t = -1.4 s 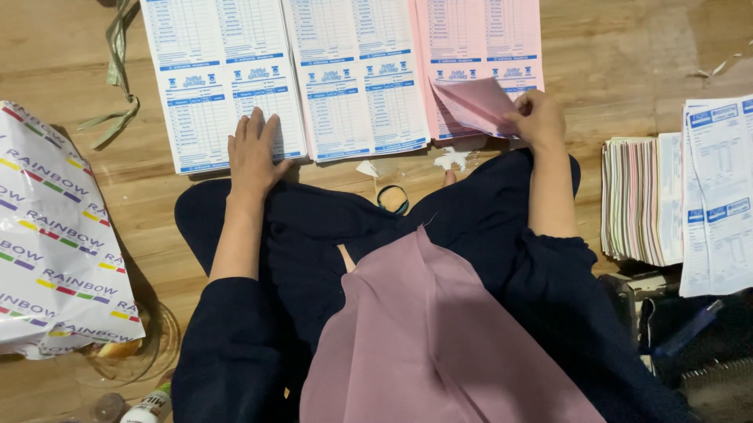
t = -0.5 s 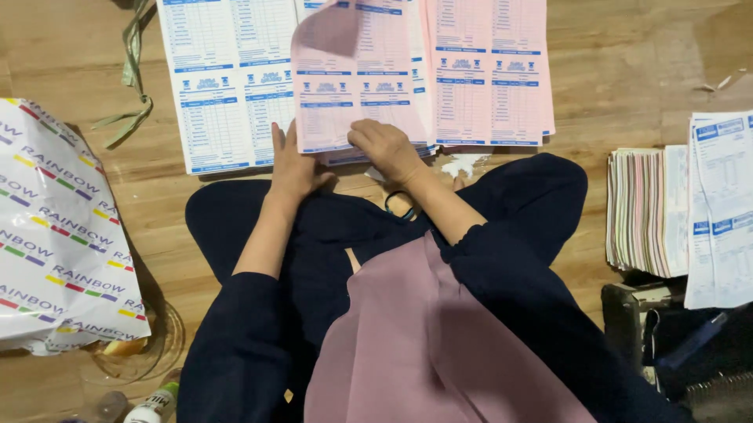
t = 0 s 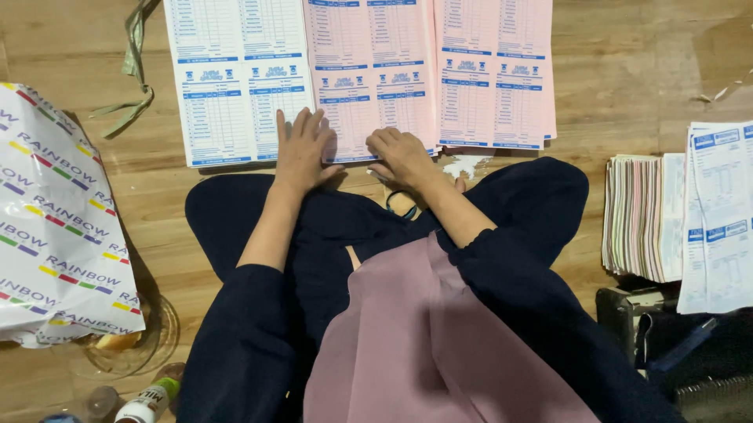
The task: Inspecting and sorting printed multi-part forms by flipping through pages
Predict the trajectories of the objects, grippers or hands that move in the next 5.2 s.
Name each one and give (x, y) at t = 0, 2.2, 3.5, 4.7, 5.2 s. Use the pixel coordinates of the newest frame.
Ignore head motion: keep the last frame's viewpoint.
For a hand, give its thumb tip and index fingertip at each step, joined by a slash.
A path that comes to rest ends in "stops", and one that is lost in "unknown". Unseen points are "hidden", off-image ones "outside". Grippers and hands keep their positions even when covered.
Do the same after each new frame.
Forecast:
pink form sheet: (372, 78) (367, 43) (376, 63) (376, 75) (376, 75)
left hand: (339, 170)/(333, 133) (374, 155)/(371, 94) (339, 161)/(338, 129) (401, 214)/(395, 191) (383, 190)/(385, 177)

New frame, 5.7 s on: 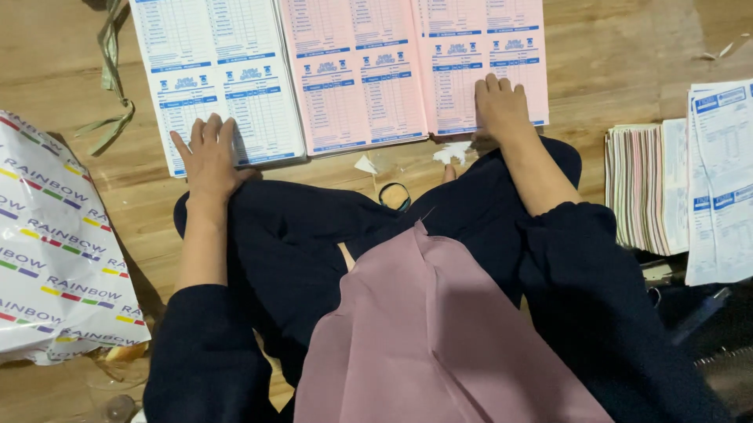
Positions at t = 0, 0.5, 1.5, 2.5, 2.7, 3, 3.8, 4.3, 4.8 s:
white form sheet: (219, 76) (214, 83) (341, 68) hidden hidden hidden hidden hidden hidden
pink form sheet: (482, 59) (487, 54) (470, 49) (361, 64) (348, 65) (351, 68) stops
left hand: (253, 176)/(230, 121) (232, 155)/(225, 153) (355, 142)/(375, 116) (387, 177)/(385, 153) (358, 193)/(357, 179) (262, 161)/(251, 131) (222, 159)/(221, 156) (217, 161)/(213, 152) (203, 158)/(191, 170)
right hand: (474, 143)/(480, 86) (481, 115)/(484, 101) (501, 102)/(499, 99) (358, 112)/(345, 102) (362, 144)/(335, 120) (360, 146)/(337, 122) (480, 112)/(482, 104) (481, 125)/(495, 115) (499, 96)/(513, 93)

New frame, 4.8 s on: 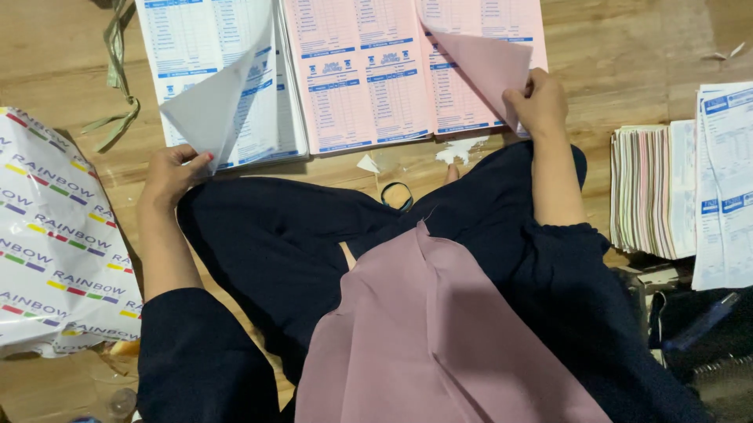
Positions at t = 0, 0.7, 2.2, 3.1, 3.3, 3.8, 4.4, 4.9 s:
white form sheet: (212, 76) (351, 57) hidden hidden hidden hidden hidden hidden
pink form sheet: (485, 53) (508, 31) (362, 70) (362, 70) hidden hidden hidden hidden
white form sheet: hidden (219, 81) (221, 78) (336, 58) (359, 59) (327, 77) hidden hidden
pink form sheet: hidden (476, 65) (476, 65) (487, 57) (487, 52) (415, 52) (356, 71) (358, 68)
left hand: (211, 154)/(199, 166) (339, 126)/(375, 85) (233, 156)/(235, 151) (334, 107)/(359, 80) (363, 123)/(384, 99) (388, 158)/(388, 128) (245, 167)/(230, 127) (234, 154)/(234, 152)
right hand: (508, 96)/(522, 93) (541, 61)/(537, 35) (466, 129)/(476, 83) (489, 126)/(505, 124) (507, 104)/(517, 104) (386, 94)/(381, 89) (356, 143)/(346, 136) (450, 140)/(457, 88)

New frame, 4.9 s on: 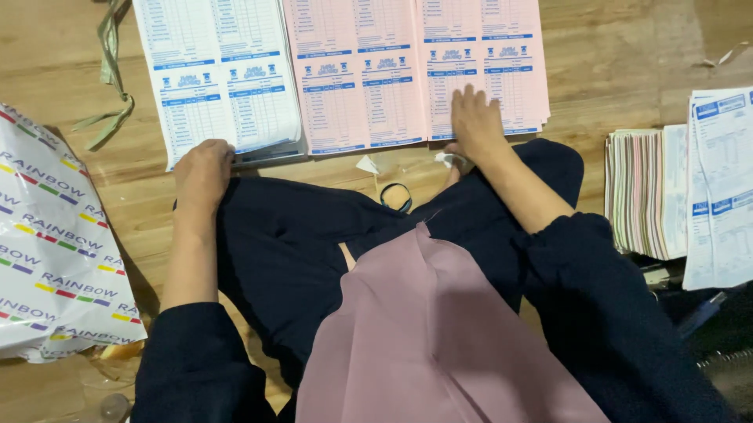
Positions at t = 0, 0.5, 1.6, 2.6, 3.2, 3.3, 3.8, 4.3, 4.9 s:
white form sheet: (219, 75) (218, 79) (364, 75) hidden hidden hidden hidden hidden hidden
pink form sheet: (482, 63) (487, 65) (489, 60) (356, 78) stops
white form sheet: hidden hidden (221, 82) (221, 82) (221, 82) (221, 82) (218, 83) (215, 76) (346, 60)
left hand: (232, 157)/(232, 155) (210, 151)/(201, 147) (368, 140)/(388, 129) (235, 171)/(226, 135) (239, 168)/(233, 151) (237, 164)/(235, 156) (225, 165)/(225, 165) (207, 146)/(201, 152) (343, 112)/(361, 94)
right hand: (447, 144)/(453, 93) (492, 111)/(490, 114) (490, 90)/(494, 89) (350, 160)/(339, 124) (483, 132)/(492, 106) (483, 126)/(490, 116) (487, 125)/(503, 117) (498, 124)/(505, 121) (512, 93)/(527, 101)

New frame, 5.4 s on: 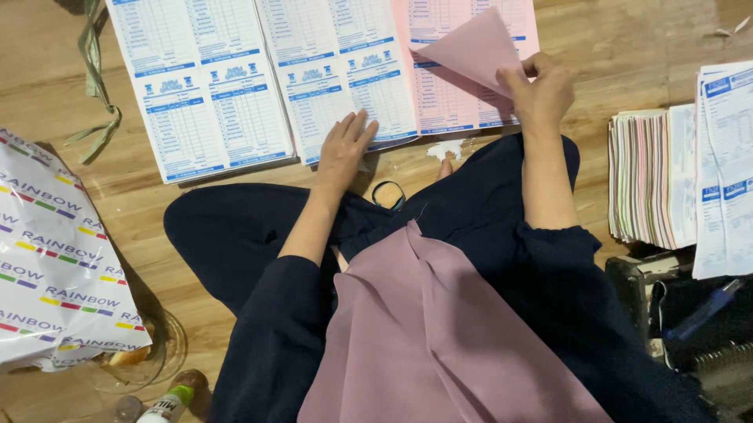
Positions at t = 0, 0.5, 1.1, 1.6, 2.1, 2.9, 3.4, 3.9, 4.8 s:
white form sheet: (339, 73) (304, 101) hidden hidden hidden hidden hidden hidden hidden
pink form sheet: (471, 45) (385, 46) (330, 74) (338, 72) stops
pink form sheet: hidden (462, 61) (462, 61) (462, 61) (462, 61) (462, 61) (462, 61) (450, 51) (456, 49)
left hand: (357, 139)/(373, 124) (353, 152)/(361, 125) (333, 161)/(332, 148) (317, 132)/(317, 130) (332, 158)/(320, 128) (322, 156)/(311, 131) (328, 160)/(310, 101) (237, 174)/(223, 135) (207, 150)/(209, 141)
right hand: (507, 71)/(516, 74) (391, 77)/(382, 71) (342, 138)/(332, 129) (343, 130)/(346, 132) (367, 149)/(361, 121) (394, 144)/(380, 102) (469, 141)/(475, 79) (482, 109)/(484, 105) (482, 98)/(488, 94)

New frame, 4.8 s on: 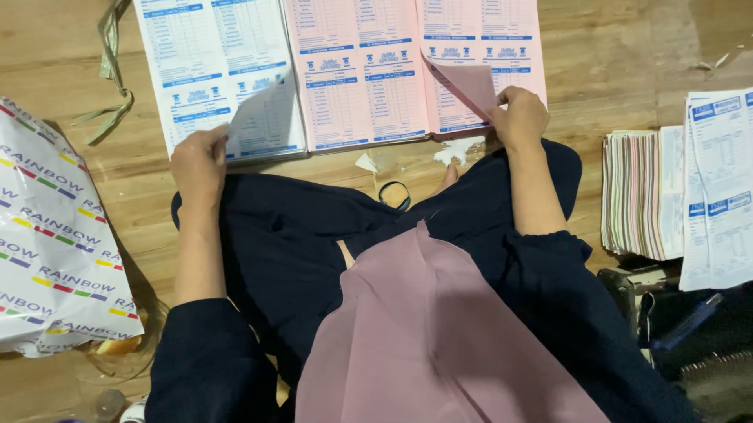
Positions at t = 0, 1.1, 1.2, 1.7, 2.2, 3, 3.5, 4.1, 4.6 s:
white form sheet: (216, 73) (351, 66) (322, 66) hidden hidden hidden hidden hidden hidden
pink form sheet: (480, 59) (446, 50) (401, 55) (359, 70) (359, 68) (361, 62) (365, 48) (351, 43) (346, 37)
left hand: (226, 140)/(230, 131) (391, 146)/(390, 115) (385, 157)/(383, 135) (317, 159)/(310, 127) (340, 129)/(302, 96) (311, 114)/(265, 75) (313, 110)/(266, 70) (313, 107)/(265, 68) (326, 142)/(275, 64)
right hand: (494, 109)/(499, 107) (404, 90)/(404, 86) (381, 101)/(375, 95) (362, 138)/(353, 126) (387, 117)/(415, 91) (336, 64)/(323, 27) (311, 14)/outside outside outside

